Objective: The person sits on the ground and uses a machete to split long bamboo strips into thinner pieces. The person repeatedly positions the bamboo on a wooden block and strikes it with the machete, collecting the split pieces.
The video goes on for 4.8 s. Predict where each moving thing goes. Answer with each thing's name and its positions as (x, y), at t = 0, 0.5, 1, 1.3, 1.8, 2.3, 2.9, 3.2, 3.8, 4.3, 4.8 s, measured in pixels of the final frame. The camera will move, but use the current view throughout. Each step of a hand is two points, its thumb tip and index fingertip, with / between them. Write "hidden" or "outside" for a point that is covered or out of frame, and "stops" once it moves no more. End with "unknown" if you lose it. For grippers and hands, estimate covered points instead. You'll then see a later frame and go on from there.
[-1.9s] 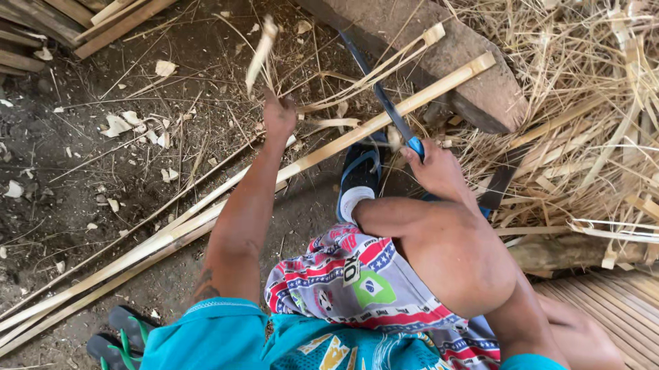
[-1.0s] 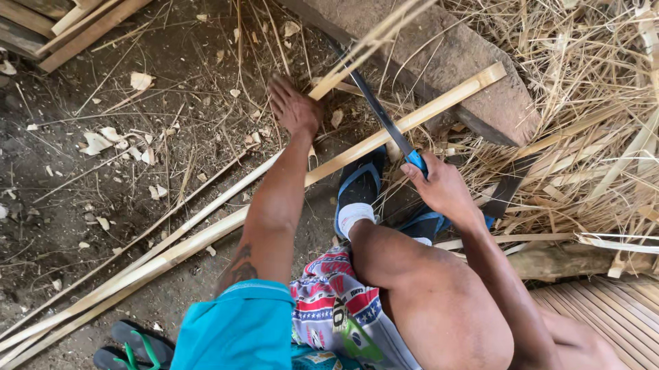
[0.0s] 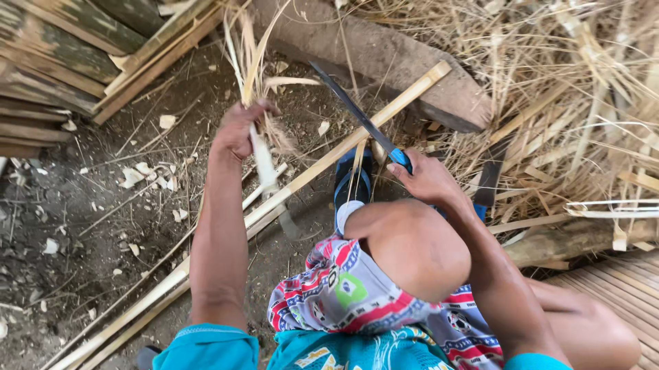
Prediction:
machete with blue handle: (366, 123) (458, 171) outside (558, 249) (642, 189) (511, 158) (438, 118) (423, 126) (423, 108) (421, 121) (371, 164)
long flat bamboo strip: (263, 211) (263, 211) (263, 211) (263, 211) (263, 211) (322, 178) (283, 179) (293, 192) (298, 192) (293, 192) (304, 200)
bunch of thin bamboo shavings: (255, 103) (436, 30) (636, 153) outside hidden hidden hidden hidden hidden hidden hidden
left hand: (257, 99)/(264, 102) outside unknown
right hand: (391, 166)/(405, 165) (476, 212)/(482, 208) (644, 262)/(617, 263) (557, 252)/(542, 262) (609, 205)/(580, 204) (502, 194)/(493, 198) (449, 175)/(461, 176) (435, 181)/(451, 183) (427, 167)/(446, 167) (458, 160)/(475, 162) (412, 192)/(430, 187)

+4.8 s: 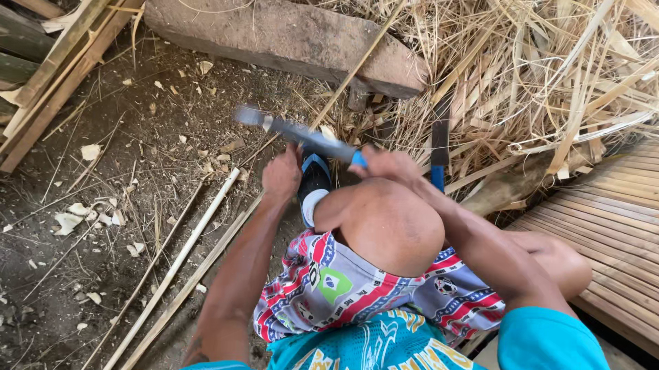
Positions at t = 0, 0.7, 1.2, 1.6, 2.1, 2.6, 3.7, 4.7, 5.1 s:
machete with blue handle: (315, 140) (310, 157) (359, 79) (402, 56) (356, 88) (335, 100) (399, 75) (351, 77) (383, 81)
long flat bamboo strip: (264, 193) (259, 194) (249, 187) (248, 194) (243, 194) (254, 183) (239, 201) hidden hidden
left hand: (293, 155)/(290, 154) (285, 170)/(278, 170) (288, 156)/(276, 146) (279, 163)/(270, 158) (276, 166)/(269, 156) (297, 137)/(292, 143) (283, 124)/(297, 121) (246, 117)/(196, 53) (234, 102)/(225, 68)
right hand: (360, 159)/(378, 150) (358, 161)/(377, 151) (384, 129)/(403, 129) (414, 106)/(429, 114) (402, 126)/(422, 121) (363, 151)/(382, 147) (406, 97)/(414, 99) (374, 123)/(380, 126) (393, 128)/(397, 134)

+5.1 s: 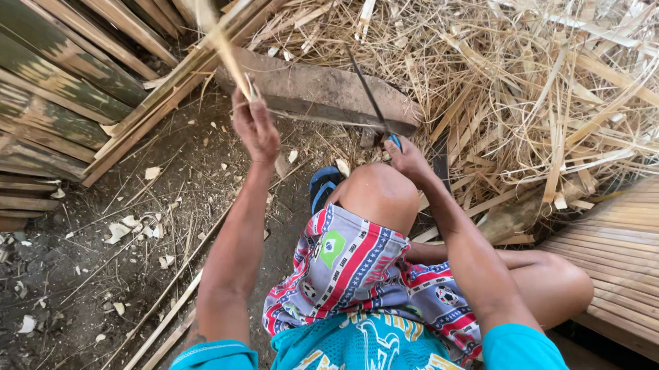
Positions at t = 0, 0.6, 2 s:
machete with blue handle: (376, 108) (398, 103) (320, 150)
long flat bamboo strip: (229, 57) (296, 105) (332, 129)
left hand: (262, 101)/(258, 81) (299, 141)/(291, 131) (314, 161)/(315, 162)
right hand: (386, 143)/(390, 151) (402, 134)/(403, 146) (364, 165)/(380, 161)

